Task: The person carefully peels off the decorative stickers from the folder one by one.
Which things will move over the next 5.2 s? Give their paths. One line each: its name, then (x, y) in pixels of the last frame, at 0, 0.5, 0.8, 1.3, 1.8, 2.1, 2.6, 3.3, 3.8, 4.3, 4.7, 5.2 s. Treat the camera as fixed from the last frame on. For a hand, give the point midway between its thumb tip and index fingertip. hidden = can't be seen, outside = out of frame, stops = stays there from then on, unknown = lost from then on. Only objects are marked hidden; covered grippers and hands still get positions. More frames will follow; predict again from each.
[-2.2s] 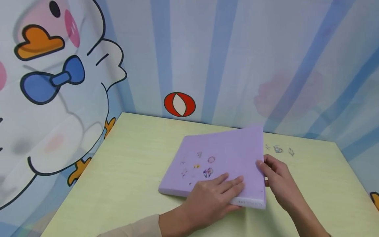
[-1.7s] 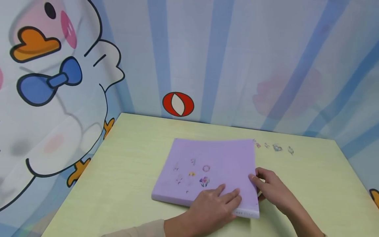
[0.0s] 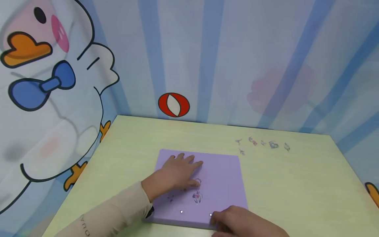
purple folder: (198, 185) (193, 186) (184, 180) (181, 175) (182, 172) stops
purple bouquet sticker: (197, 197) (197, 197) (197, 197) (197, 197) (197, 197) (197, 197) (191, 164) (189, 165) (194, 160) (230, 147) (249, 146) (250, 153)
left hand: (200, 171) (187, 170) (178, 167) (178, 175) (187, 165) (198, 158) (198, 157) unknown
right hand: (210, 223) (207, 219) (207, 193) (206, 167) (201, 159) (195, 161) (193, 162) (194, 162) (200, 157) (233, 145) (250, 145) (250, 151)

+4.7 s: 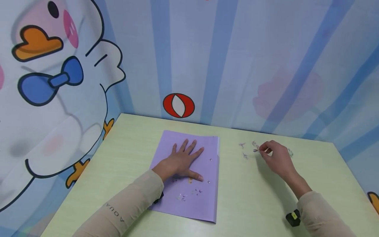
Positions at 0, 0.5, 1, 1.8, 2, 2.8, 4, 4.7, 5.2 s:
purple bouquet sticker: (256, 151) (255, 157) stops
pink wreath sticker: (187, 169) (187, 169) (187, 169) (187, 169) (187, 169) (187, 169) (184, 168) (183, 169) (200, 164)
right hand: (254, 149) (253, 155) (252, 156) (253, 154) (247, 152) (200, 157) (185, 164) (186, 162) (201, 158)

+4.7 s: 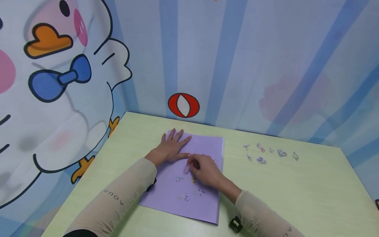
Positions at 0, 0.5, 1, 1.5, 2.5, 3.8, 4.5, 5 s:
pink wreath sticker: (187, 169) (204, 164) (243, 153) (271, 158) (275, 163) stops
right hand: (189, 162) (205, 159) (241, 148) (266, 152) (269, 156) (186, 170) (182, 175) (181, 175)

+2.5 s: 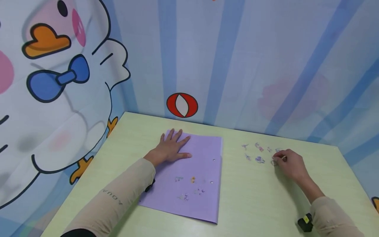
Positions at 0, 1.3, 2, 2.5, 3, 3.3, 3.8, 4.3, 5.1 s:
pale flower sprig sticker: (179, 178) (179, 178) (179, 178) (177, 180) (177, 181) (177, 182) (181, 177) (192, 172) (234, 156)
right hand: (268, 155) (185, 169) (181, 175) (181, 175) (180, 175) (180, 175) (184, 169) (196, 166) (234, 153)

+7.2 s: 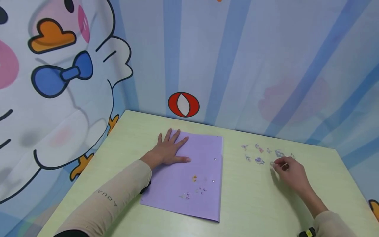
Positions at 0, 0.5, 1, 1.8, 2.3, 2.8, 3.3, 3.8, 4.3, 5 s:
yellow flower sticker: (194, 178) (194, 178) (194, 178) (195, 178) (194, 178) (195, 177) (211, 168) (250, 159) (284, 158) (292, 166)
right hand: (268, 161) (241, 157) (213, 164) (194, 174) (194, 175) (195, 172) (210, 163) (246, 155) (277, 155) (287, 164)

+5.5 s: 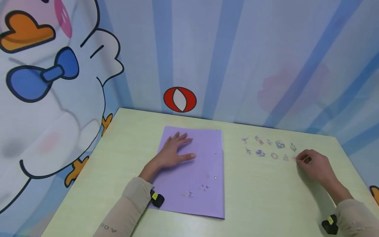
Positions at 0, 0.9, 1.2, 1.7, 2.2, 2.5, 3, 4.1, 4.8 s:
small purple floral sticker: (204, 188) (204, 188) (204, 188) (204, 188) (203, 187) (203, 187) (202, 188) (207, 183) (243, 156)
right hand: (288, 156) (249, 155) (228, 161) (207, 177) (202, 183) (202, 184) (203, 183) (208, 180) (240, 154)

